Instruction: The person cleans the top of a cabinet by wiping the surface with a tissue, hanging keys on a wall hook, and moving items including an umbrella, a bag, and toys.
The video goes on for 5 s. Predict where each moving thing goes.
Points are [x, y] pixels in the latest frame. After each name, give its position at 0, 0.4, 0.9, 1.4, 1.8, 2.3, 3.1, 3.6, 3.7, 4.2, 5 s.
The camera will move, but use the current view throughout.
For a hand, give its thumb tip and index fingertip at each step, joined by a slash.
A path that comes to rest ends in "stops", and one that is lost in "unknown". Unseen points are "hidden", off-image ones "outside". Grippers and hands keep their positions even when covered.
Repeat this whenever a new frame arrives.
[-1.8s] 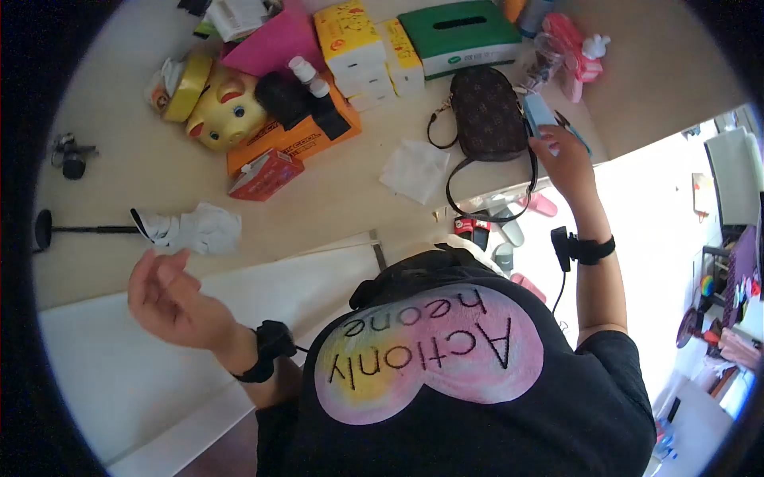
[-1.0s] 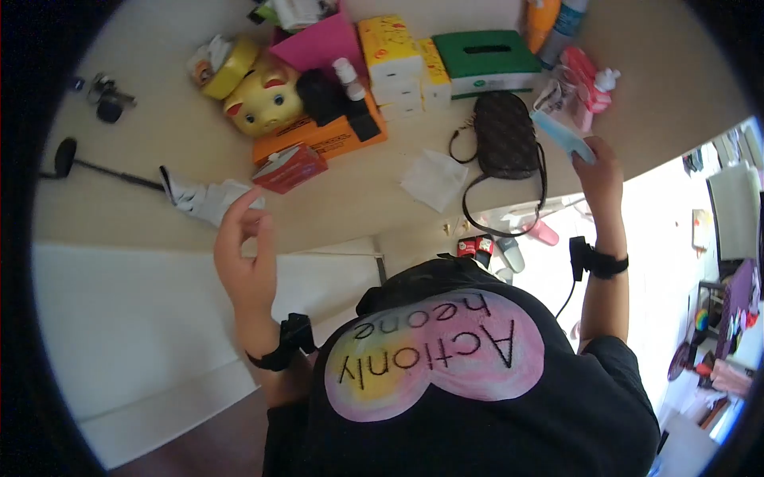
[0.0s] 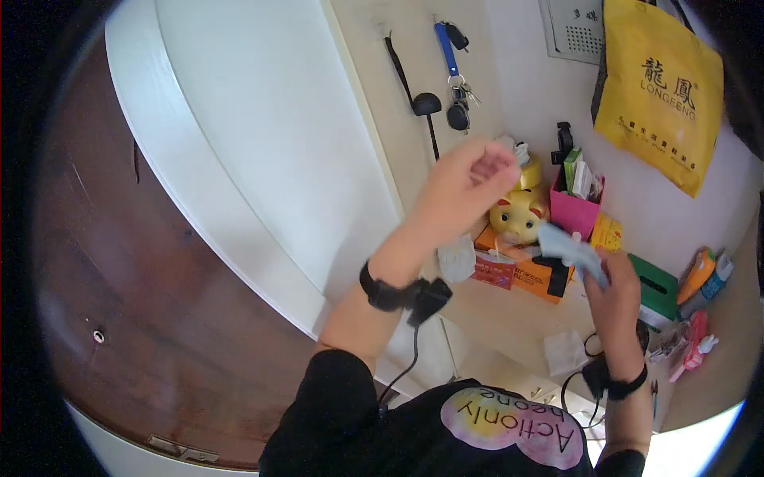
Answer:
light blue face mask: [571, 252] [536, 98] [480, 79] [463, 101] stops
small brown monogram handbag: [641, 337] [641, 337] [641, 337] [641, 337] [627, 340] [630, 344] [638, 340] [590, 328] [572, 332] [562, 314] [580, 349]
left hand: [510, 173]/[508, 165] [405, 210]/[405, 195] [340, 258]/[343, 248] [389, 299]/[390, 289] [438, 292]/[440, 280] [521, 320]/[531, 308] [610, 365]/[624, 338] [557, 312]/[581, 305] [542, 312]/[570, 309] [546, 306]/[545, 286] [552, 359]/[563, 334]
right hand: [588, 274]/[595, 256] [557, 115]/[565, 105] [494, 84]/[504, 76] [647, 283]/[653, 277] [615, 352]/[648, 336] [614, 358]/[655, 337] [635, 375]/[662, 361] [545, 392]/[592, 318] [534, 375]/[582, 313] [592, 383]/[601, 369] [591, 335]/[589, 322]

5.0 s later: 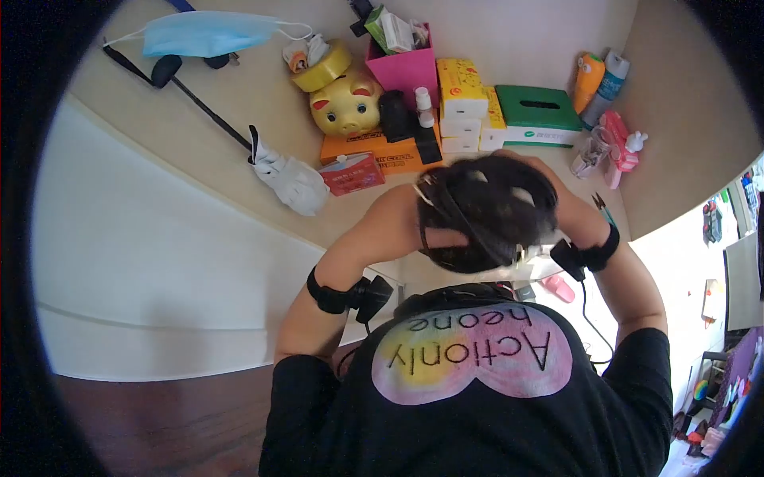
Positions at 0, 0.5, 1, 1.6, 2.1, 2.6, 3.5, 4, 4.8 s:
small brown monogram handbag: [487, 215] [467, 210] [485, 184] [542, 78] [534, 102] stops
white tissue: [480, 211] [480, 211] [480, 211] [480, 211] [467, 213] [466, 198] [465, 177] [535, 165] [568, 189]
left hand: [462, 240]/[459, 203] [470, 227]/[446, 206] [460, 229]/[451, 184] [299, 294]/[312, 285] [334, 277]/[340, 268] [353, 265]/[361, 257] [331, 265]/[341, 258] [353, 257]/[362, 251] [369, 252]/[379, 251]
right hand: [495, 186]/[484, 173] [493, 223]/[493, 205] [508, 189]/[494, 133] [549, 65]/[533, 38] [468, 225]/[458, 200] [467, 220]/[454, 200] [450, 205]/[452, 171] [518, 179]/[526, 155] [547, 203]/[560, 180]

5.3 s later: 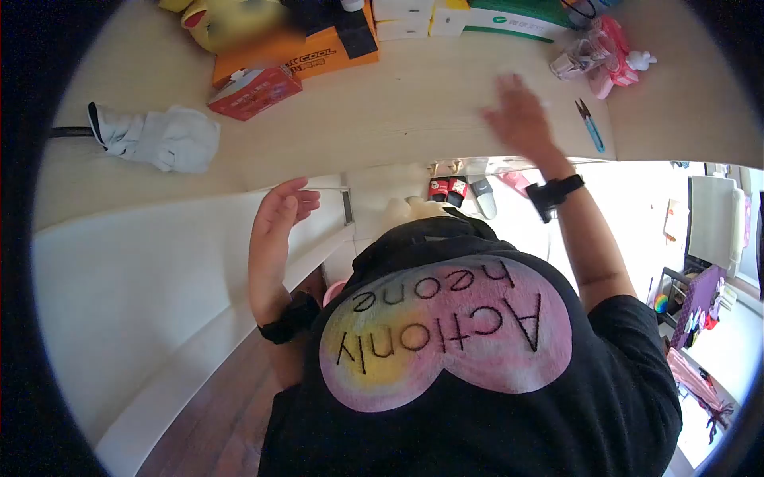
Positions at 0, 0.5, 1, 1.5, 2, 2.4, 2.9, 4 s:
white tissue: [510, 91] [495, 98] [463, 106] [452, 103] [449, 103] [444, 111] [447, 116] [427, 116]
left hand: [290, 195]/[304, 183] [279, 197]/[292, 185] [271, 205]/[286, 191] [271, 216]/[284, 202] [257, 221]/[270, 204] [258, 211]/[273, 196] [262, 199]/[275, 186] [257, 226]/[269, 211]
right hand: [483, 113]/[502, 78] [471, 128]/[481, 90] [449, 137]/[451, 110] [448, 118]/[450, 104] [458, 84]/[460, 79] [449, 102]/[458, 99] [457, 126]/[456, 120] [454, 122]/[440, 107]

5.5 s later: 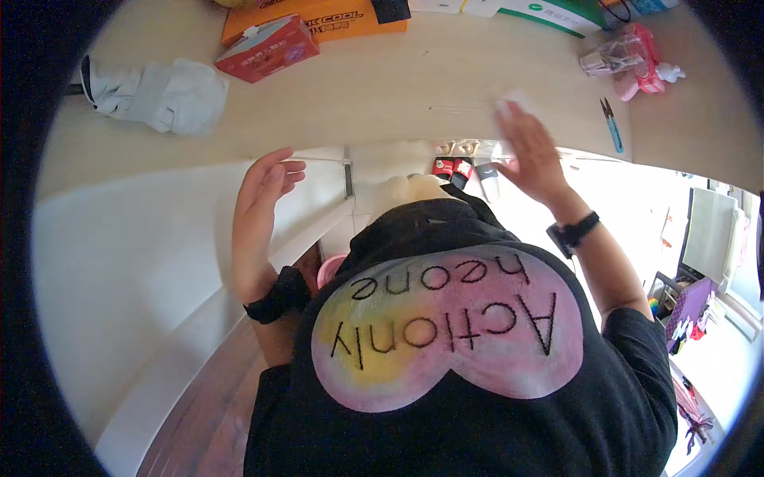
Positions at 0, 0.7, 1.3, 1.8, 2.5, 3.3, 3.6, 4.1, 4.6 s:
white tissue: [511, 114] [338, 133] [505, 144] [478, 138] [364, 165] [454, 163] [524, 150] [475, 115] [457, 110]
left hand: [277, 164]/[291, 153] [301, 137]/[306, 128] [327, 149]/[325, 135] [324, 149]/[325, 138] [318, 151]/[317, 141] [318, 152]/[317, 144] [319, 150]/[317, 144] [328, 143]/[326, 136] [324, 144]/[322, 137]
right hand: [495, 163]/[500, 112] [348, 175]/[321, 145] [506, 152]/[495, 140] [485, 156]/[467, 142] [360, 148]/[353, 144] [447, 145]/[440, 143] [526, 140]/[517, 134] [484, 140]/[471, 131] [473, 133]/[457, 125]

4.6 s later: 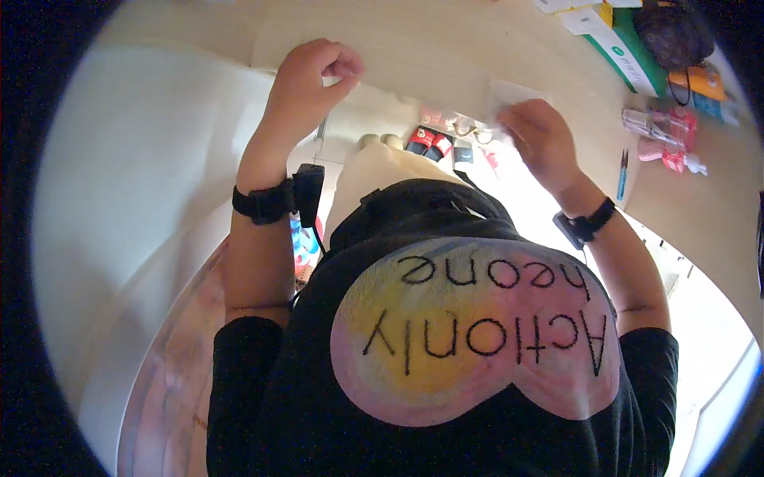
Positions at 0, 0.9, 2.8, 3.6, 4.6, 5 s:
white tissue: [509, 103] [555, 129] hidden hidden [517, 269] [559, 254]
left hand: [352, 79]/[353, 70] [351, 92]/[335, 93] outside unknown
right hand: [513, 131]/[503, 117] [549, 142]/[555, 136] [556, 130]/[564, 117] unknown

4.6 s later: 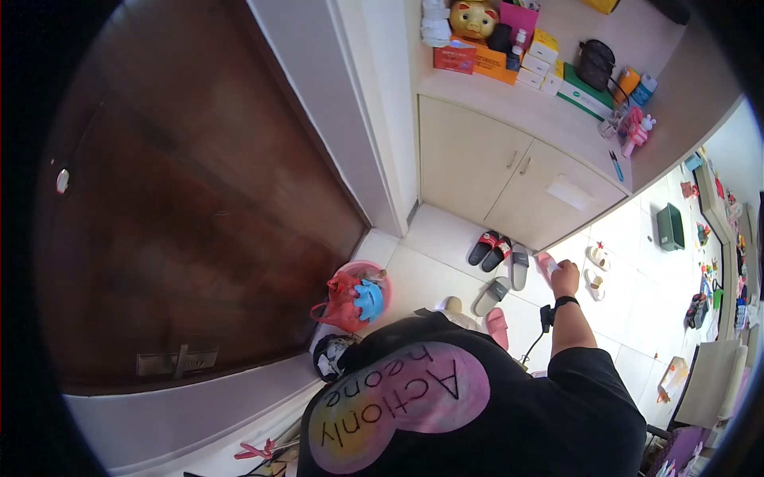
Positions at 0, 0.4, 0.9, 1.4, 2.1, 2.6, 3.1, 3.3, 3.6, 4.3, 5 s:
white tissue: [554, 270] [586, 258] [556, 181] [470, 93] [470, 93] [478, 93] [490, 95] [498, 97] [588, 143] [595, 151] [569, 119]
right hand: [560, 270]/[559, 266] [593, 261]/[591, 258] [563, 184]/[558, 177] [480, 101]/[476, 89] [477, 105]/[470, 93] [487, 106]/[477, 95] [495, 107]/[487, 96] [491, 123]/[484, 99] [568, 163]/[577, 136] [577, 157]/[592, 144] [553, 122]/[563, 117]

